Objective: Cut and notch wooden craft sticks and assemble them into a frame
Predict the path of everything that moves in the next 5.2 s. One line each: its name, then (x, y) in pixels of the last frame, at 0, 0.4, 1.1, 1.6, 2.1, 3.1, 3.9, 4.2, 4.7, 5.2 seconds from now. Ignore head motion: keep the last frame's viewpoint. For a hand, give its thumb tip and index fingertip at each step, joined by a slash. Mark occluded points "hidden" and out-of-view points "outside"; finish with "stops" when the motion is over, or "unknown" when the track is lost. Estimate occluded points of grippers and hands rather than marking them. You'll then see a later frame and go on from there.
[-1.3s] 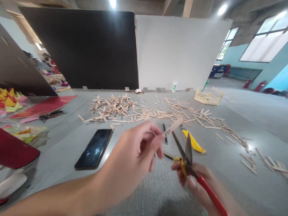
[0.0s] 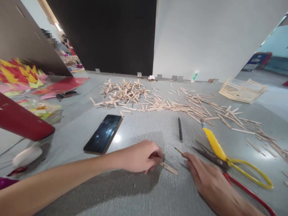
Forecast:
notched wooden craft stick: (167, 167) (167, 160) (168, 162) (167, 162) (167, 161) (168, 158) (167, 153) stops
slim gold and black craft knife: (184, 155) (175, 164) (172, 162) (171, 163) (170, 160) (171, 158) (181, 163) (182, 168) (180, 168) (175, 169)
left hand: (160, 163)/(154, 170) (163, 157)/(157, 166) (163, 159)/(157, 168) (163, 160)/(156, 166) (161, 160)/(157, 166) (163, 158)/(159, 165) (164, 155)/(159, 163) stops
right hand: (189, 164)/(180, 156) (200, 179)/(177, 160) (196, 175)/(176, 162) (198, 176)/(174, 160) (191, 172)/(174, 159) (194, 173)/(175, 158) (183, 166)/(174, 156) (178, 169)/(169, 158) (176, 167)/(168, 158) (179, 171)/(167, 156)

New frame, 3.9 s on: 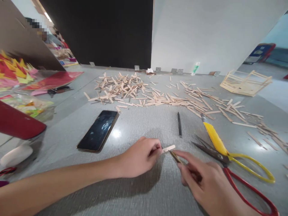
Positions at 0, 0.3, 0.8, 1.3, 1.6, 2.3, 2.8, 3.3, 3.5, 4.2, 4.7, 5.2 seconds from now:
notched wooden craft stick: (166, 150) (166, 149) (166, 149) (166, 149) (166, 150) (171, 146) (180, 160) (165, 155) (161, 146) (172, 149) (169, 149) (169, 147)
slim gold and black craft knife: (180, 162) (182, 167) (180, 166) (174, 167) (169, 158) (187, 149) (195, 153) (191, 162) (193, 155) (188, 159) (181, 163) (182, 160)
left hand: (163, 151)/(157, 161) (162, 151)/(158, 161) (163, 151)/(156, 162) (162, 151)/(157, 161) (163, 151)/(157, 162) (168, 147)/(166, 155) (178, 158)/(177, 169) (185, 166)/(186, 167) (173, 144)/(173, 159) (171, 148)/(168, 164) (169, 154)/(162, 164) (170, 151)/(167, 162)
right hand: (182, 163)/(173, 153) (177, 166)/(167, 154) (176, 164)/(166, 154) (178, 167)/(165, 152) (178, 167)/(165, 152) (186, 154)/(180, 144) (188, 152)/(188, 164) (184, 163)/(185, 177) (188, 158)/(184, 160) (188, 164)/(181, 158) (184, 173)/(175, 156) (185, 165)/(175, 151)

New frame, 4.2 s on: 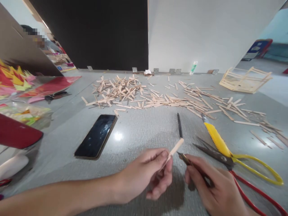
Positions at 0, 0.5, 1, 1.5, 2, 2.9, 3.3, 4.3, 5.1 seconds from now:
notched wooden craft stick: (172, 153) (169, 153) (169, 151) (169, 152) (169, 151) (167, 151) (166, 149) (168, 147) (168, 146)
slim gold and black craft knife: (189, 163) (182, 168) (183, 164) (180, 164) (181, 165) (174, 161) (171, 158) (173, 156) (170, 155)
left hand: (171, 152)/(168, 170) (169, 159)/(162, 170) (171, 156)/(167, 168) (168, 157)/(161, 175) (163, 158)/(160, 174) (162, 157)/(159, 168) (163, 153)/(159, 167) (162, 151)/(160, 163) (162, 151)/(158, 162)
right hand: (190, 169)/(182, 163) (186, 178)/(175, 160) (186, 170)/(176, 155) (184, 170)/(173, 157) (181, 168)/(172, 154) (174, 162)/(179, 185) (171, 161)/(174, 183) (173, 158)/(174, 179) (171, 158)/(172, 177)

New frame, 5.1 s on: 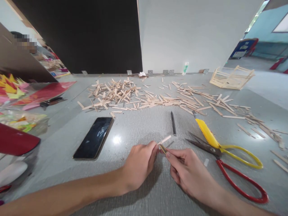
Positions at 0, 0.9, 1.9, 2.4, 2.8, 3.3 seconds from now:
right hand: (165, 153)/(166, 170) (168, 153)/(165, 165) (167, 150)/(162, 160) (166, 152)/(162, 161) (166, 153)/(162, 165) (165, 151)/(160, 160)

